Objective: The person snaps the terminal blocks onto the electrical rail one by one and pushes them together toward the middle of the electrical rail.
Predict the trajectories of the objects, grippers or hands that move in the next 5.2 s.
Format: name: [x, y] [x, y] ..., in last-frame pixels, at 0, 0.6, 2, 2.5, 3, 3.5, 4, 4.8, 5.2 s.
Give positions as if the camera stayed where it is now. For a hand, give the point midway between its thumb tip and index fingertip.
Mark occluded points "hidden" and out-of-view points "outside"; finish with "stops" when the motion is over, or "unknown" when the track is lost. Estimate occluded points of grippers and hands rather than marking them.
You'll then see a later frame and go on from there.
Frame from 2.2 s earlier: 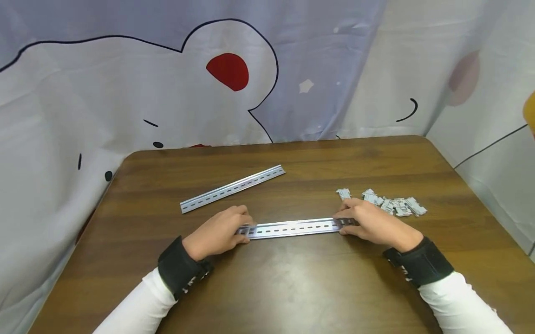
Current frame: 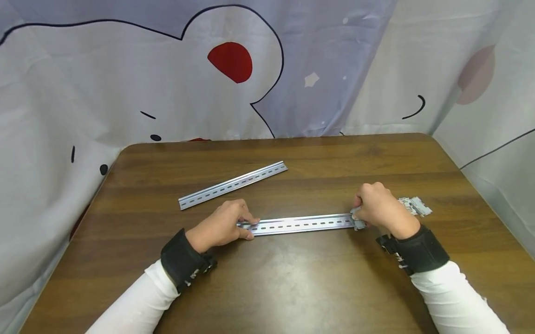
gray terminal block: [358, 219] [356, 221] [283, 223] stops
gray terminal block: [374, 197] [374, 197] [374, 197] [374, 197] [371, 201] [371, 198] [368, 201] [358, 219] [355, 221]
right hand: [354, 212] [347, 212] [276, 219] [314, 191] [370, 197] [367, 199] [363, 198] [353, 212] [355, 211]

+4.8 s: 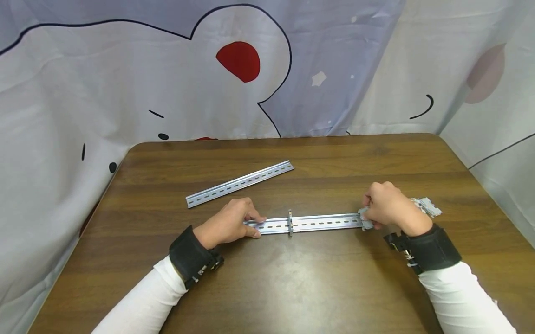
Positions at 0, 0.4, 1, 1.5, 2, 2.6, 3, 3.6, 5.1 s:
gray terminal block: [365, 218] [362, 220] [363, 220] [359, 218] [337, 218] [294, 222] stops
gray terminal block: [383, 194] [383, 194] [383, 194] [383, 194] [383, 194] [383, 194] [383, 194] [383, 194] [369, 212]
right hand: [361, 212] [362, 210] [354, 211] [354, 211] [331, 213] [290, 216] [288, 216] [326, 193] [366, 209]

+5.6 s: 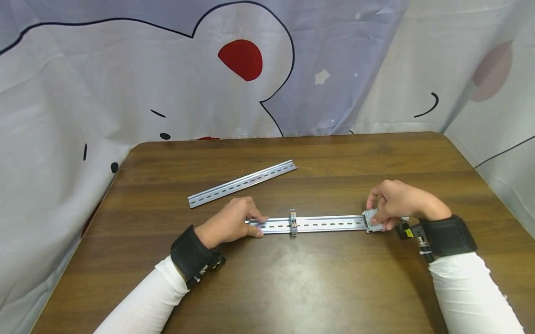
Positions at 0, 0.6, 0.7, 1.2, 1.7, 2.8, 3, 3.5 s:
gray terminal block: [374, 220] [366, 223] [366, 223] [366, 223] [366, 223] [308, 222] [299, 222] [297, 221]
right hand: [366, 216] [364, 212] [365, 211] [364, 208] [356, 213] [305, 216] [297, 216] [326, 220]

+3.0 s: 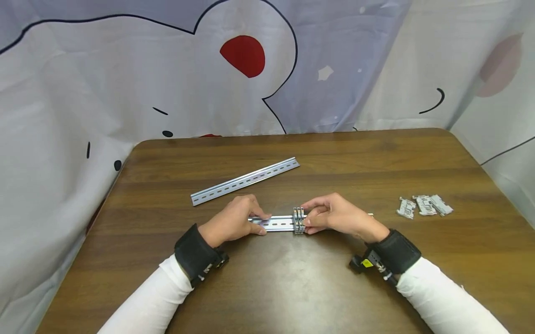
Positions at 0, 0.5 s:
right hand: [300, 215] [330, 219]

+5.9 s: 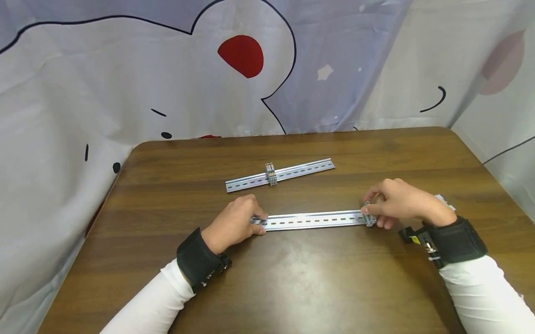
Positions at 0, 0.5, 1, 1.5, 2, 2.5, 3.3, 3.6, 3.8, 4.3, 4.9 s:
gray terminal block: [369, 214] [337, 216] [308, 217] [291, 217] stops
gray terminal block: [427, 205] [427, 205] [427, 205] [427, 205] [431, 203] [434, 202] [379, 212] [370, 213] [368, 212] [363, 211] [351, 211]
right hand: [359, 209] [333, 212] [302, 211] [296, 207] [397, 192] [429, 197] [373, 206] [364, 206] [365, 203] [364, 205] [348, 206]

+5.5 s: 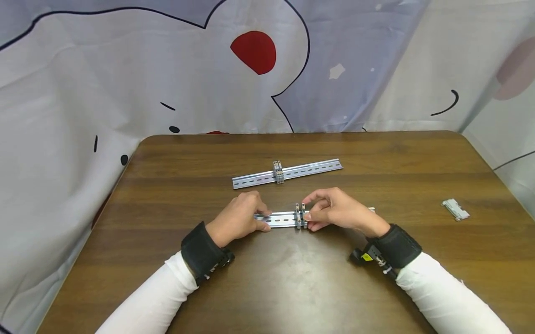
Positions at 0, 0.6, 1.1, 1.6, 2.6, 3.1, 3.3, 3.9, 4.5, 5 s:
gray terminal block: [456, 210] [456, 210] [455, 208] [455, 207] [387, 218] [379, 210] [374, 209] [373, 208] [374, 209] [328, 214]
right hand: [302, 210] [324, 209] [403, 197] [450, 202] [381, 214] [373, 202] [372, 201] [371, 201] [368, 203] [325, 206]

